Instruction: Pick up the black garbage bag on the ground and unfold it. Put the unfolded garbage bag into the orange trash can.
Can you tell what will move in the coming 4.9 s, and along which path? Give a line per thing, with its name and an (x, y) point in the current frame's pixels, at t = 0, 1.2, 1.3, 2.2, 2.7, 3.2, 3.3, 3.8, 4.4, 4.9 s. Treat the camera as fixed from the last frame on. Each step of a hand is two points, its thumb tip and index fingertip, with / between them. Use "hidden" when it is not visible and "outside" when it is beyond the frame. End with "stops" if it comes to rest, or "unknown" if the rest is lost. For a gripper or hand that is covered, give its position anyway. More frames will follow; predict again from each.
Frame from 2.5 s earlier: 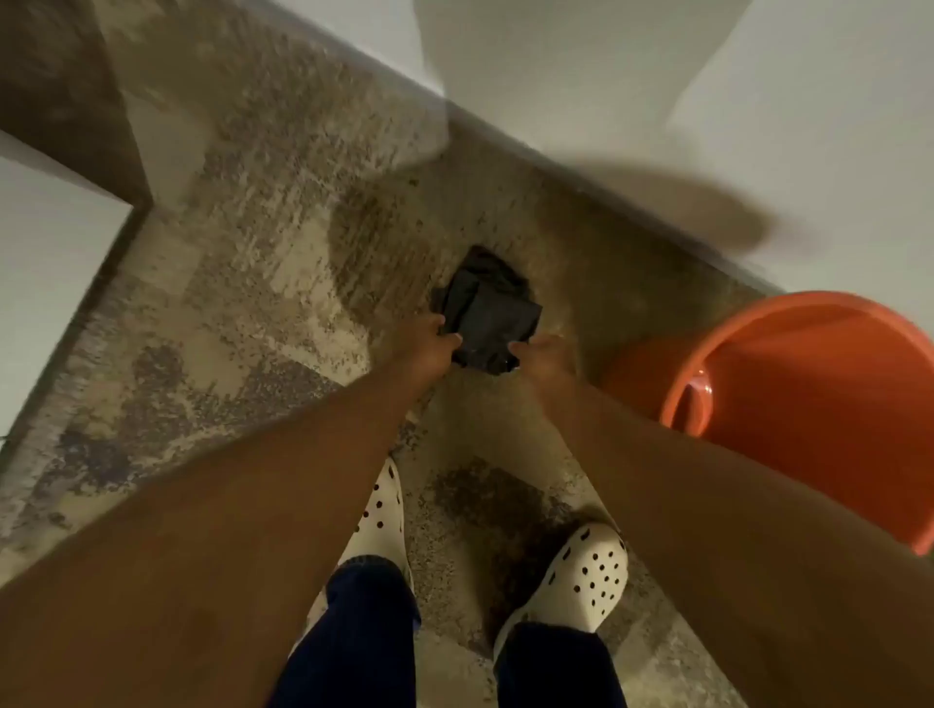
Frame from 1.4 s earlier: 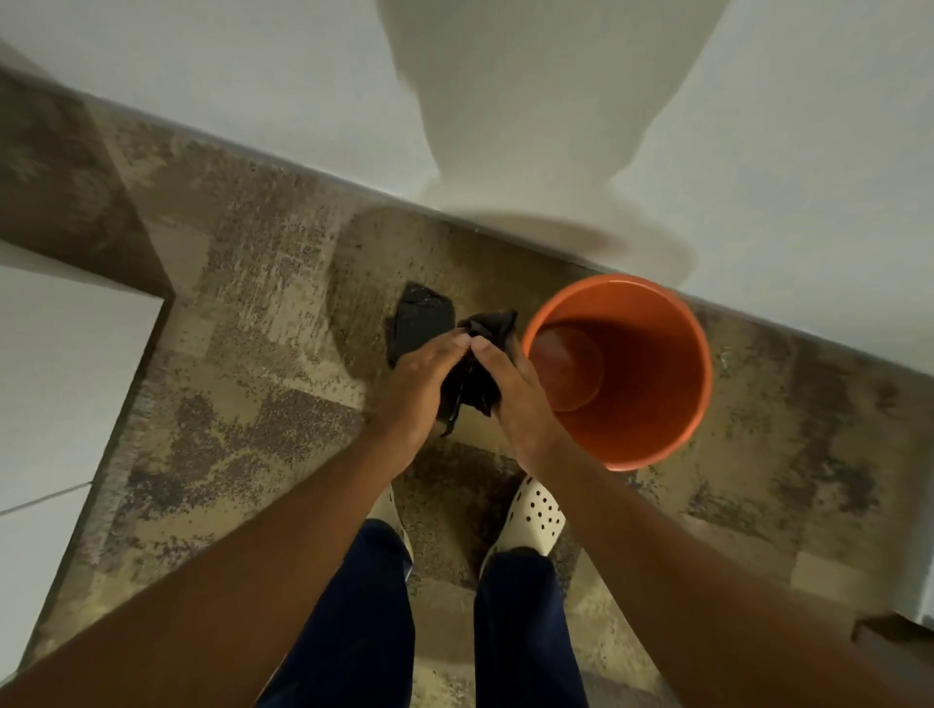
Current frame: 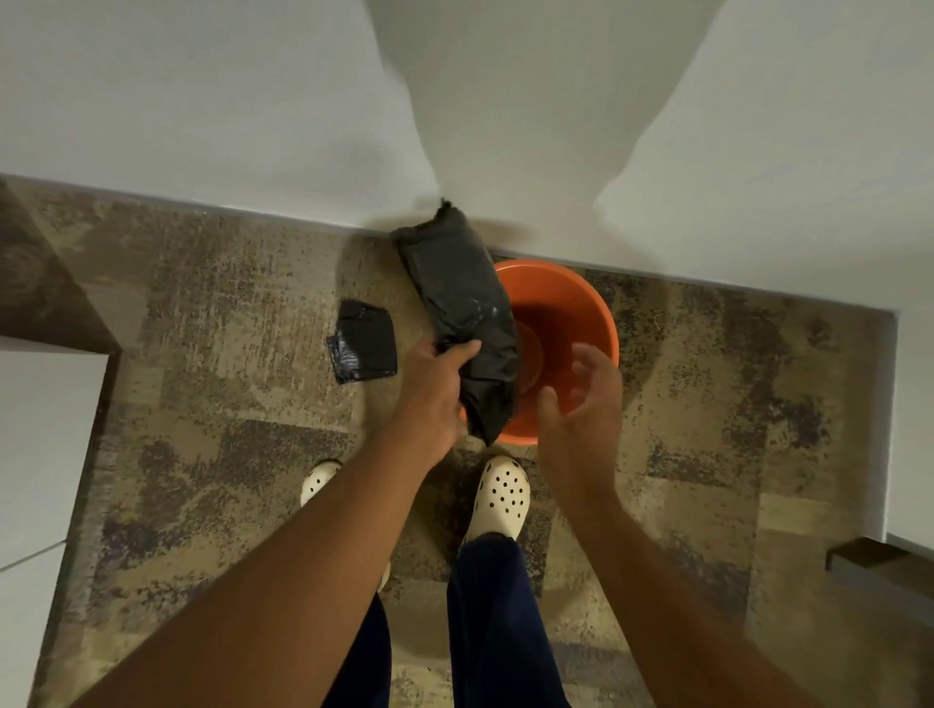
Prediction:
black garbage bag: (467, 314) (530, 356) (523, 351) (509, 371) (470, 392) (446, 392) (448, 397) (434, 417) (521, 391) (513, 386)
left hand: (479, 344)/(487, 326) (493, 348)/(508, 336) (470, 338)/(485, 325) (471, 365)/(484, 353) (248, 374)/(343, 365) (351, 419)/(364, 398) (362, 436)/(377, 415) (394, 425)/(408, 406) (511, 373)/(512, 372) (496, 370)/(492, 373)
right hand: (534, 384)/(554, 345) (543, 377)/(550, 344) (565, 374)/(563, 345) (574, 369)/(569, 360) (616, 397)/(597, 379) (662, 350)/(606, 361) (601, 345)/(589, 352) (499, 403)/(500, 390) (558, 378)/(558, 376) (562, 360)/(595, 343)

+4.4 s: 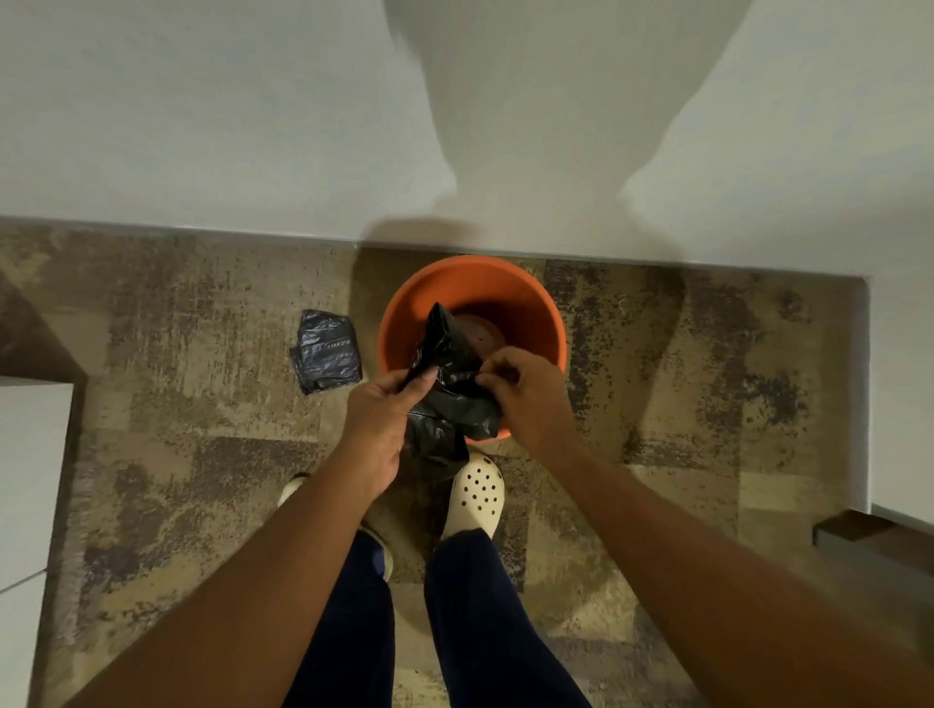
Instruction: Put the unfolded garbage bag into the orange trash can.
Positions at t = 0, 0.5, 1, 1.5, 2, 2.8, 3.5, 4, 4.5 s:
black garbage bag: (448, 391) (440, 387) (435, 368) (451, 359) (461, 353) (474, 353) (474, 354) (476, 308) (474, 335)
left hand: (436, 374)/(437, 373) (422, 372)/(421, 375) (422, 408)/(416, 393) (461, 432)/(440, 359) (455, 369)/(452, 357) (415, 339)/(388, 311) (390, 282)/(393, 319) (377, 204)/(371, 235) (377, 326)/(378, 294)
right hand: (486, 376)/(484, 373) (477, 358)/(522, 337) (505, 340)/(480, 328) (449, 276)/(478, 247) (497, 357)/(491, 354) (562, 417)/(555, 415) (559, 291)/(548, 320) unknown

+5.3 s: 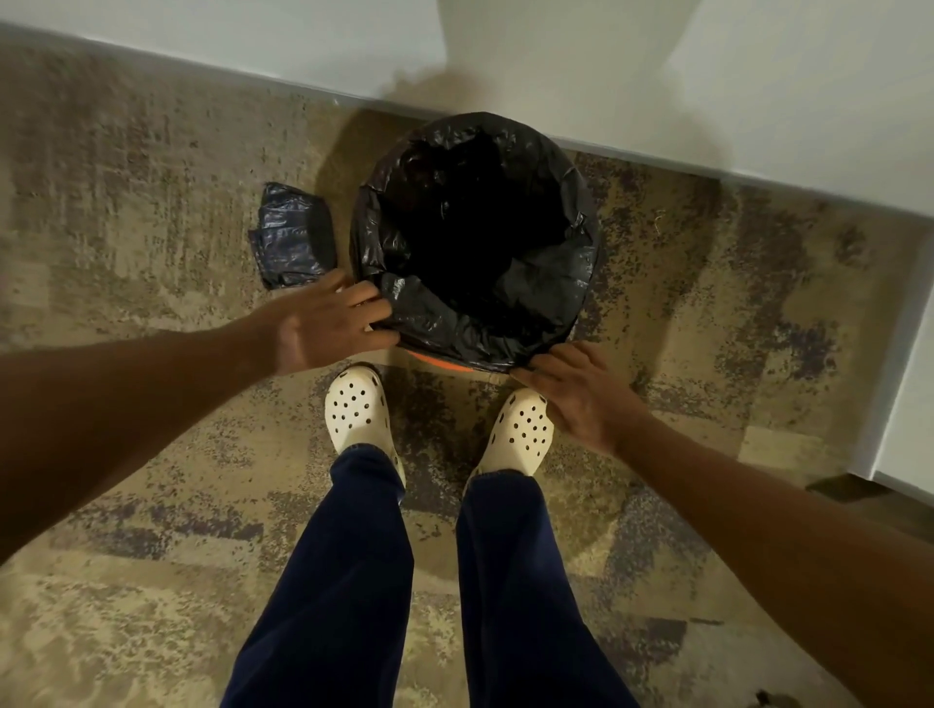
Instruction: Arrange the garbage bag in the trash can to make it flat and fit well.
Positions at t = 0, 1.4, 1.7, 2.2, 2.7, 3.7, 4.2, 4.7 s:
black garbage bag: (476, 241) (471, 232) (472, 237) (473, 241) (477, 237) (472, 228) (465, 224) (471, 237)
orange trash can: (476, 248) (476, 248) (476, 248) (476, 248) (476, 248) (476, 248) (463, 228) (467, 237)
left hand: (340, 329)/(386, 325) (363, 352)/(383, 342) (369, 245)/(356, 237) (347, 242)/(384, 240) (333, 246)/(351, 272) (381, 314)/(403, 325) (402, 324)/(422, 313) (363, 142)/(373, 169)
right hand: (554, 411)/(523, 369) (491, 407)/(477, 352) (536, 335)/(533, 317) (598, 222)/(582, 240) (606, 275)/(590, 300) (553, 337)/(528, 341) (541, 332)/(505, 328) (596, 171)/(579, 199)

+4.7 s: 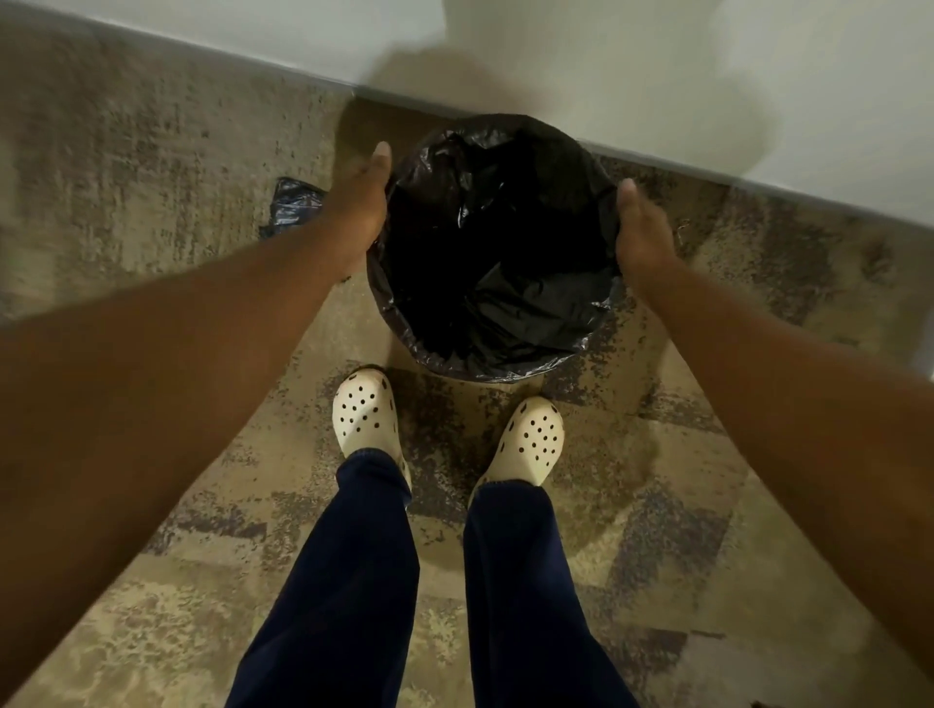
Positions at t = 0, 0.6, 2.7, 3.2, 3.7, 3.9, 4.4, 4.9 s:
left hand: (387, 147)/(395, 173) (382, 142)/(398, 183) (475, 299)/(463, 301) unknown
right hand: (630, 185)/(608, 211) (583, 244)/(574, 239) (506, 302)/(500, 290) unknown

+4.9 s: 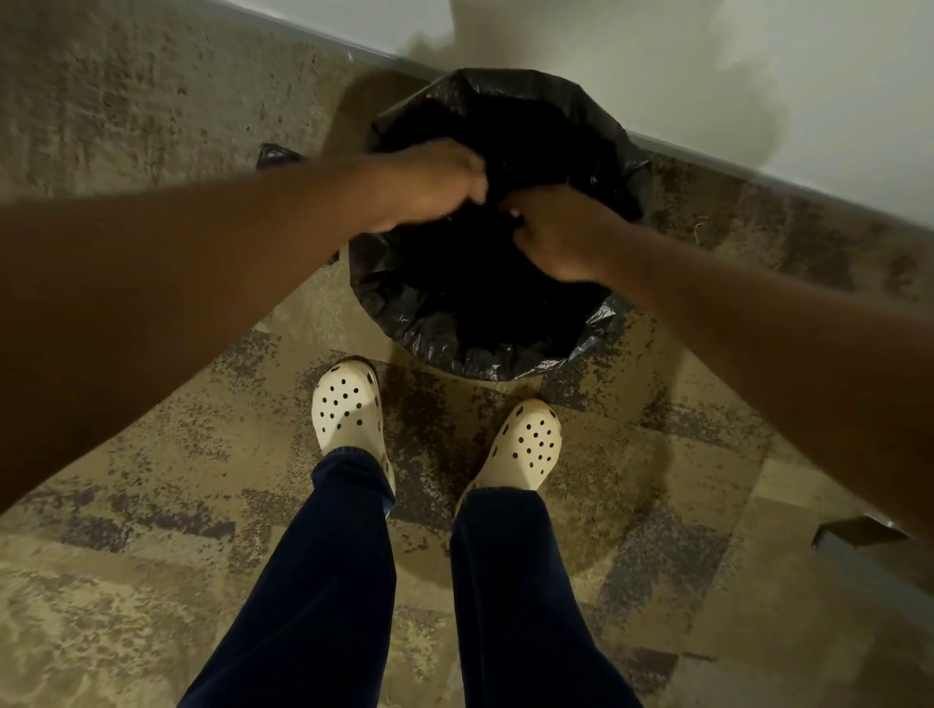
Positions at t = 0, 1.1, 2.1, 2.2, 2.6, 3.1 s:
black garbage bag: (496, 225) (503, 237) (882, 367) (926, 388) outside outside
orange trash can: (496, 231) (499, 241) (839, 357) (880, 376) outside outside
left hand: (482, 193)/(486, 185) (364, 194)/(374, 182) (840, 239)/(839, 232) (897, 257)/(874, 243) outside outside
right hand: (515, 221)/(505, 211) (639, 284)/(624, 274) outside outside outside outside

